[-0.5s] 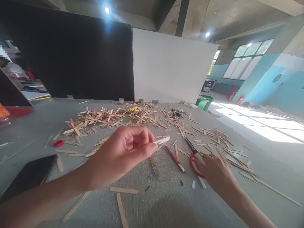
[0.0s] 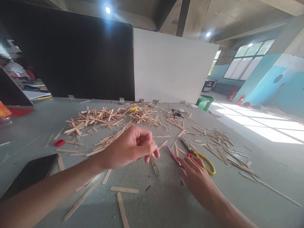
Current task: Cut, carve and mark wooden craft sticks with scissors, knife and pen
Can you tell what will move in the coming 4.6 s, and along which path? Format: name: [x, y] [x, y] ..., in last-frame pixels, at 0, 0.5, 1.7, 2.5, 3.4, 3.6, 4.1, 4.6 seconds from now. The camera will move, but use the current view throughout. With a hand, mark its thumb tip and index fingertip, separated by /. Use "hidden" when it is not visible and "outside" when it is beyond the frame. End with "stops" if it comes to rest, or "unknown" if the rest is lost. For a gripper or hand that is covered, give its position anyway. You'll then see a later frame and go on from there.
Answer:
red-handled craft knife: [175, 158] [198, 162] [240, 188] [237, 188] [231, 196] [226, 201] [233, 194] [226, 200]
notched wooden craft stick: [156, 146] [152, 149] [182, 170] [183, 175] [182, 179] stops
left hand: [158, 148]/[143, 153] [165, 168]/[159, 171] [178, 173]/[177, 193] [178, 177]/[173, 200] [177, 182]/[170, 203] [175, 181]/[172, 200] [174, 178]/[169, 199] [175, 177]/[168, 198]
right hand: [182, 166]/[175, 161] [202, 153]/[199, 150] [197, 177]/[194, 178] [193, 177]/[190, 179] [188, 184]/[189, 186] [187, 188]/[188, 188] [189, 180]/[187, 184] [191, 186]/[189, 188]

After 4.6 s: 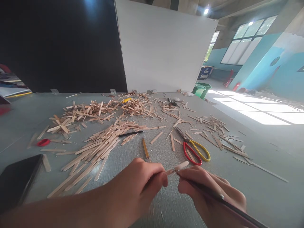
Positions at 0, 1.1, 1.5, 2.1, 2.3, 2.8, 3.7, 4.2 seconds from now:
red-handled craft knife: hidden hidden hidden hidden hidden hidden [188, 192] [169, 181]
notched wooden craft stick: [173, 170] [174, 172] [174, 173] [174, 172] [173, 172] [173, 174] [153, 133] [145, 135]
left hand: [167, 172]/[160, 193] [166, 176]/[156, 199] [168, 176]/[155, 199] [167, 176]/[151, 200] [169, 175]/[152, 197] [168, 176]/[155, 200] [151, 137]/[147, 143] [141, 129]/[129, 142]
right hand: [182, 181]/[181, 183] [182, 181]/[182, 181] [182, 182]/[182, 183] [182, 181]/[181, 181] [182, 182]/[180, 182] [178, 185]/[180, 185] [176, 168]/[165, 166] [199, 152]/[199, 156]

